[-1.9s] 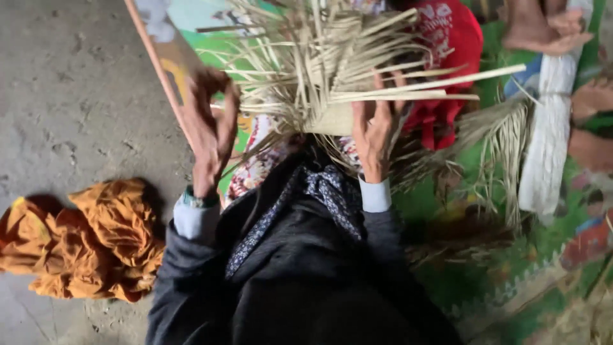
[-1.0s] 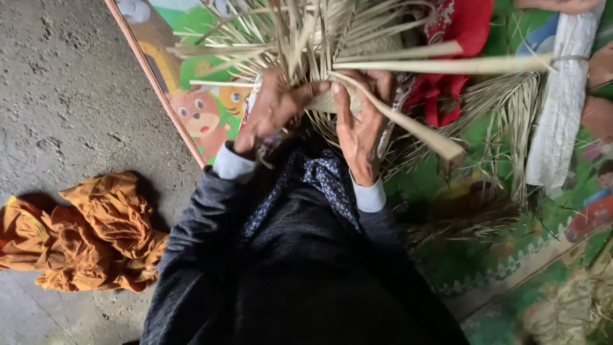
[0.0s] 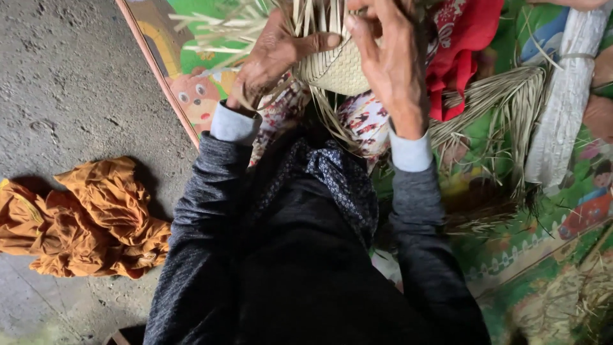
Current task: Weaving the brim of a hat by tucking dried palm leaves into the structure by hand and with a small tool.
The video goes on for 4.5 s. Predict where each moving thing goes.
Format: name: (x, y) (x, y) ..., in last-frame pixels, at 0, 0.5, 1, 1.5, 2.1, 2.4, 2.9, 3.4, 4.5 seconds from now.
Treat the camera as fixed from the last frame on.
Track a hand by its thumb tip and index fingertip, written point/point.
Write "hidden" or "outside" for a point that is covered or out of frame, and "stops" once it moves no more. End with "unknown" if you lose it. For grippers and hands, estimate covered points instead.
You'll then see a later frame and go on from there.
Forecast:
partly woven palm-leaf hat: (335, 40) (334, 46) (335, 49) (333, 41) (331, 49) (327, 47) (327, 40) (336, 49) (344, 54)
left hand: (343, 36)/outside (343, 23)/outside (342, 22)/outside (345, 38)/(331, 36) (345, 43)/(346, 12) (336, 37)/outside (347, 47)/(346, 27) (338, 68)/(326, 56) (346, 64)/(333, 65)
right hand: (351, 17)/(353, 16) (336, 19)/(341, 24) (340, 17)/(350, 11) (337, 13)/(345, 18) (329, 23)/outside (330, 13)/(348, 23) (341, 13)/outside outside (356, 76)/(352, 64)

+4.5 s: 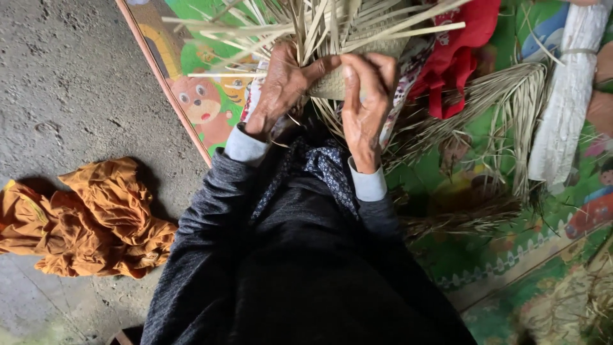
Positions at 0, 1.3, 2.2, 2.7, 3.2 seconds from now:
left hand: (342, 56)/(330, 58) (291, 64)/(325, 60) (329, 61)/(326, 55) (331, 59)/(324, 39) (310, 57)/(318, 54)
right hand: (353, 67)/(349, 57) (355, 55)/(352, 54) (353, 63)/(400, 37) (348, 64)/(350, 50) (352, 48)/(350, 40)

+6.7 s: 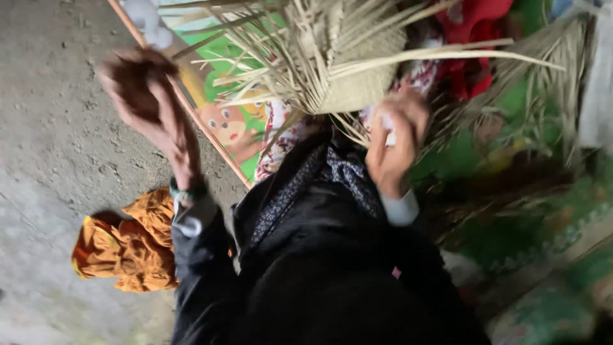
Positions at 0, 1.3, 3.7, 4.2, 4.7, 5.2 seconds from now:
partly woven palm-leaf hat: (343, 56) (346, 59) (339, 69) (341, 72) (346, 68) (352, 68)
left hand: (144, 60)/(144, 62) (336, 89)/(323, 69) (273, 96)/(296, 74) (324, 91)/(312, 48) (338, 67)/(327, 62) (267, 147)/(305, 65)
right hand: (378, 125)/(384, 112) (349, 72)/(348, 68) (338, 46)/(349, 48) (327, 67)/(324, 58) (361, 66)/(359, 52) (338, 82)/(345, 77)

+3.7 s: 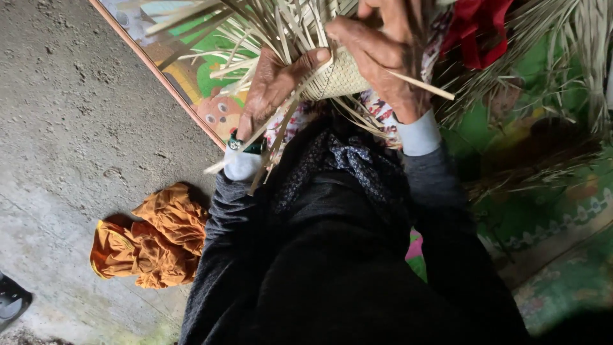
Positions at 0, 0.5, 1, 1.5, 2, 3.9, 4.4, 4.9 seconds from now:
partly woven palm-leaf hat: (330, 43) (333, 47) (337, 42) (341, 43) (338, 43) (317, 50) stops
left hand: (265, 78)/(286, 52) (318, 69)/(302, 19) (328, 41)/(318, 35) (258, 139)/(291, 42) (326, 52)/(319, 36) (286, 54)/(266, 54) (288, 72)/(326, 83) (319, 70)/(319, 58)
right hand: (329, 16)/(339, 18) (318, 42)/(314, 31) (353, 38)/(350, 21) (331, 58)/(338, 52) (333, 58)/(336, 55) (331, 44)/(329, 41) (334, 41)/(337, 40) (332, 40)/(344, 25)

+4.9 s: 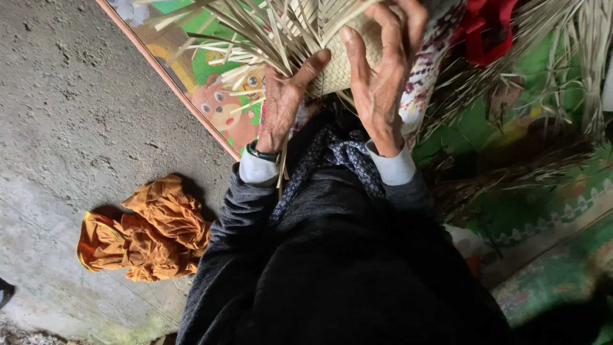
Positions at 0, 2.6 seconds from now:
right hand: (345, 26)/(359, 11) (340, 47)/(343, 44)

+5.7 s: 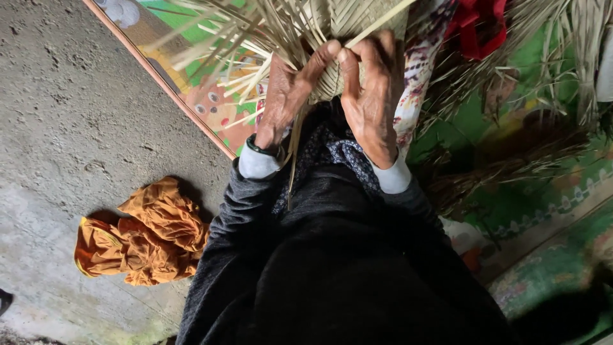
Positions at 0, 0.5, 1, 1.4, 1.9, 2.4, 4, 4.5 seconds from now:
partly woven palm-leaf hat: (340, 34) (335, 38) (339, 35) (337, 27) outside outside (323, 19) (318, 19)
left hand: (288, 113)/(310, 29) (289, 53)/(306, 39) (329, 62)/(319, 70) (317, 65)/(302, 38) outside (291, 87)/(257, 17) (288, 73)/(296, 48) (303, 55)/(306, 42)
right hand: (347, 49)/(352, 56) (356, 23)/(364, 29) (374, 4)/(376, 5) outside (390, 52)/(407, 20) (330, 45)/outside (321, 41)/(328, 40) (324, 57)/(327, 45)

